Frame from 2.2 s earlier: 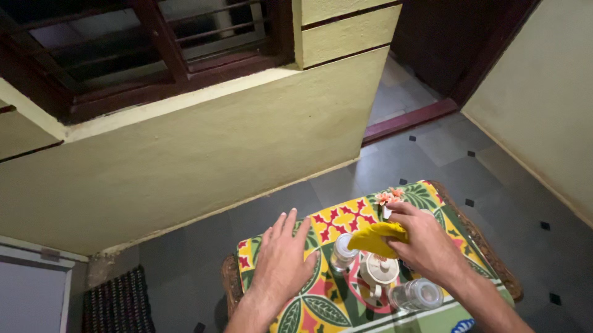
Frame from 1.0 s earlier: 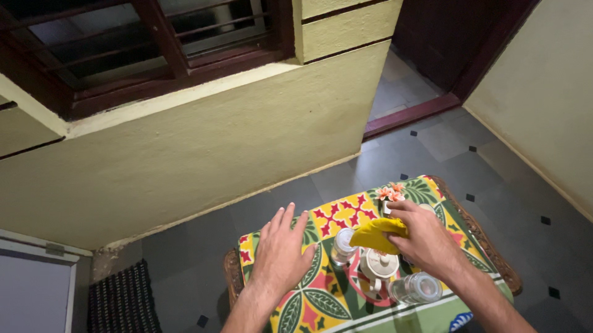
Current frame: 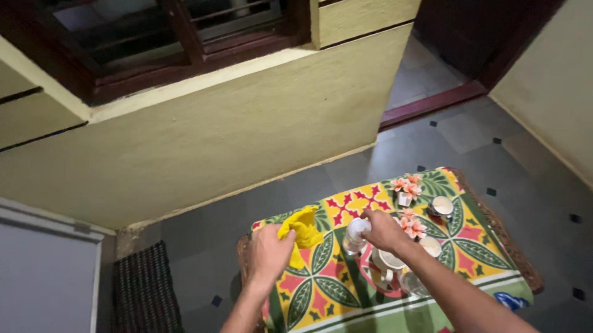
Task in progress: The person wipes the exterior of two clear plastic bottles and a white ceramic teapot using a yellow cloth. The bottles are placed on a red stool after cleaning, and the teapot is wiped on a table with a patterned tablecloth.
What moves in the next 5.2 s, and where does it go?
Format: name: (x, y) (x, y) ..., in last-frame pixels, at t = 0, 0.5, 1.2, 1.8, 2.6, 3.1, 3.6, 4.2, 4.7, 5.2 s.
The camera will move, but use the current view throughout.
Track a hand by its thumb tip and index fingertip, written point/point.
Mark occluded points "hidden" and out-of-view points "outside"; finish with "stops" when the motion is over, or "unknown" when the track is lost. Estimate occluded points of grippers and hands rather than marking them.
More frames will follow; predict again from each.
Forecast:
yellow cloth: (301, 231) (278, 244) (280, 243) (323, 220) (343, 220) (342, 202) (333, 196) (305, 169) (311, 163) (327, 176)
clear plastic bottle: (356, 236) (357, 241) (354, 239) (371, 233) (364, 224) (364, 221) (355, 223) (342, 206) (346, 205) (348, 223)
left hand: (292, 230)/(284, 234) (270, 242)/(263, 244) (267, 242)/(261, 234) (321, 216)/(317, 215) (350, 240)/(342, 199) (376, 257)/(364, 198) (377, 244)/(345, 186) (372, 209)/(332, 164) (347, 194)/(318, 156) (348, 209)/(331, 165)
right hand: (362, 233)/(363, 218) (356, 252)/(350, 224) (364, 246)/(371, 217) (383, 220)/(389, 181) (365, 217)/(369, 178) (354, 225)/(361, 181) (337, 238)/(346, 187) (339, 262)/(338, 216) (342, 253)/(354, 203) (352, 261)/(361, 207)

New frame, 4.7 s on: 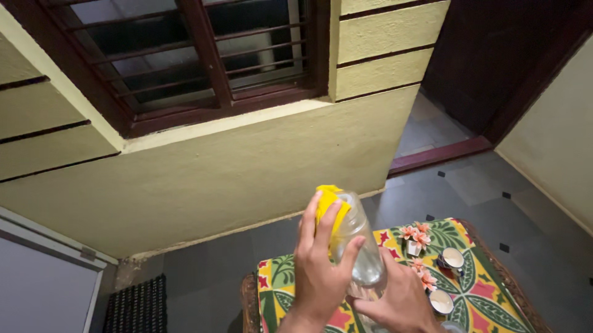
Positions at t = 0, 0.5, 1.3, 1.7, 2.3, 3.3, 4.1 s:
yellow cloth: (330, 207) (343, 220) (347, 237) (325, 207) (328, 226) (313, 212) (318, 211)
clear plastic bottle: (358, 250) (360, 268) (359, 281) (361, 261) (355, 264) (349, 262) (357, 276)
left hand: (361, 238)/(337, 201) (363, 252)/(347, 210) (367, 249)/(354, 243) (339, 231)/(342, 212) (341, 235)/(319, 198) (341, 208)/(314, 197) (330, 205)/(327, 205)
right hand: (353, 298)/(365, 249) (363, 308)/(372, 253) (367, 320)/(367, 260) (358, 298)/(368, 253) (362, 305)/(368, 248) (348, 296)/(357, 247) (356, 314)/(352, 269)

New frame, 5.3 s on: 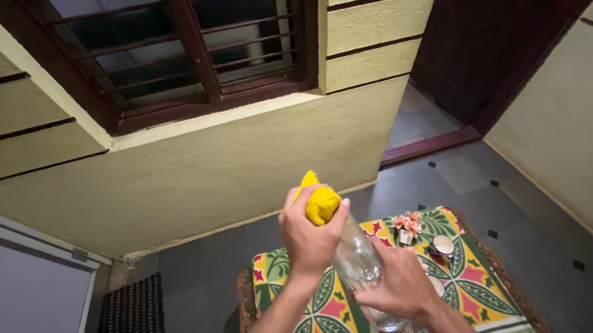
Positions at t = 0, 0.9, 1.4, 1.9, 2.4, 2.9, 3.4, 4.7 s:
yellow cloth: (319, 201) (319, 211) (339, 229) (325, 229) (320, 222) (311, 209) (286, 199) (333, 203)
clear plastic bottle: (358, 259) (361, 252) (364, 248) (352, 239) (351, 238) (351, 244) (333, 225) (364, 225)
left hand: (345, 201)/(325, 189) (333, 205)/(323, 190) (358, 225)/(354, 209) (345, 231)/(348, 215) (356, 218)/(340, 205) (336, 211)/(346, 195) (290, 186)/(288, 170) (384, 208)/(372, 172)
right hand: (358, 290)/(358, 239) (367, 289)/(371, 241) (360, 289)/(362, 240) (353, 287)/(354, 243) (354, 283)/(360, 229) (378, 290)/(350, 246) (380, 279)/(378, 243) (382, 241)/(353, 248)

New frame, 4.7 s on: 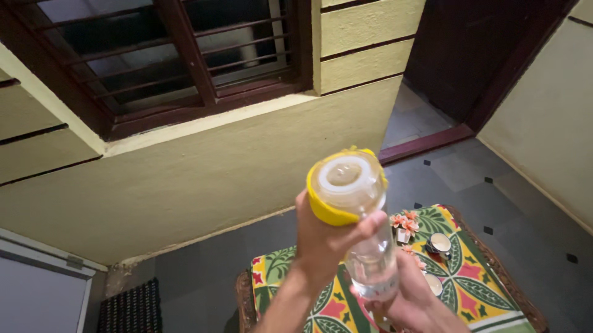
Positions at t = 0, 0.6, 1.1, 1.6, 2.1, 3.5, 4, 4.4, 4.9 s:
yellow cloth: (332, 209) (304, 204) (325, 213) (335, 223) (293, 205) (303, 215) (290, 216) (289, 219) (303, 226)
clear plastic bottle: (363, 229) (349, 221) (361, 232) (369, 238) (347, 223) (353, 237) (339, 233) (340, 234) (351, 243)
left hand: (383, 213)/(370, 177) (339, 192)/(318, 169) (370, 227)/(354, 184) (392, 232)/(374, 197) (307, 185)/(298, 172) (307, 216)/(307, 189) (289, 192)/(286, 193) (284, 200)/(289, 196) (312, 234)/(331, 185)
right hand: (381, 244)/(352, 252) (408, 228)/(374, 231) (383, 241)/(361, 268) (385, 250)/(359, 266) (404, 258)/(406, 229) (406, 277)/(382, 244) (375, 276)/(378, 238) (376, 282)/(381, 231) (417, 263)/(381, 257)

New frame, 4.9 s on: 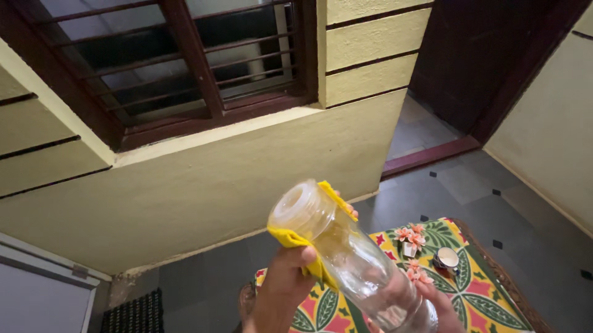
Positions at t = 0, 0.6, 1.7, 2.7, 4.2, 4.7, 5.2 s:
yellow cloth: (304, 244) (313, 231) (365, 224) (342, 243) (391, 242) (386, 235) (381, 249)
clear plastic bottle: (352, 261) (341, 244) (339, 239) (311, 235) (326, 261) (350, 267) (341, 266)
left hand: (312, 253)/(332, 203) (321, 222)/(296, 210) (348, 231)/(333, 197) (332, 213)/(311, 199) (345, 237)/(324, 218) (378, 273)/(351, 212) (367, 270)/(351, 230)
right hand: (420, 283)/(383, 276) (385, 290)/(381, 254) (364, 273)/(349, 229) (338, 290)/(344, 249) (374, 248)/(387, 243) (374, 233)/(381, 220) (391, 238)/(382, 237)

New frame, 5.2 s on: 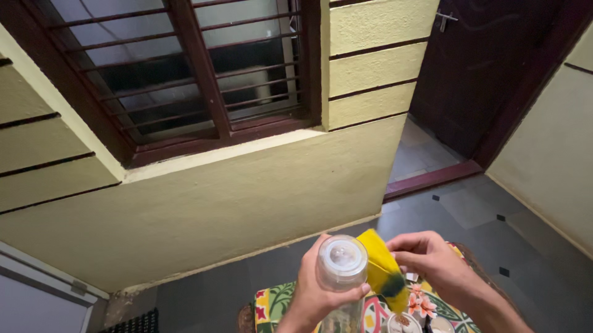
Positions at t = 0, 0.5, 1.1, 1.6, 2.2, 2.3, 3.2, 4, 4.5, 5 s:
yellow cloth: (383, 268) (418, 299) (372, 273) (354, 282) (353, 291) (353, 276) (361, 294) (392, 292) (364, 257) (338, 246)
clear plastic bottle: (342, 285) (343, 285) (337, 280) (326, 262) (333, 266) (323, 261) (344, 268) (358, 273) (344, 245) (321, 238)
left hand: (368, 289)/(351, 249) (371, 281)/(349, 253) (348, 256)/(329, 239) (338, 248)/(321, 229) (351, 254)/(331, 230) (343, 251)/(321, 227) (369, 267)/(349, 223) (369, 281)/(374, 231) (368, 230)/(344, 209) (314, 214)/(302, 211)
right hand: (392, 257)/(383, 257) (410, 263)/(422, 258) (369, 257)/(357, 250) (334, 308)/(349, 243) (335, 330)/(360, 241) (357, 306)/(355, 249) (342, 304)/(343, 241) (389, 296)/(354, 254) (332, 272)/(348, 221) (338, 259)/(348, 216)

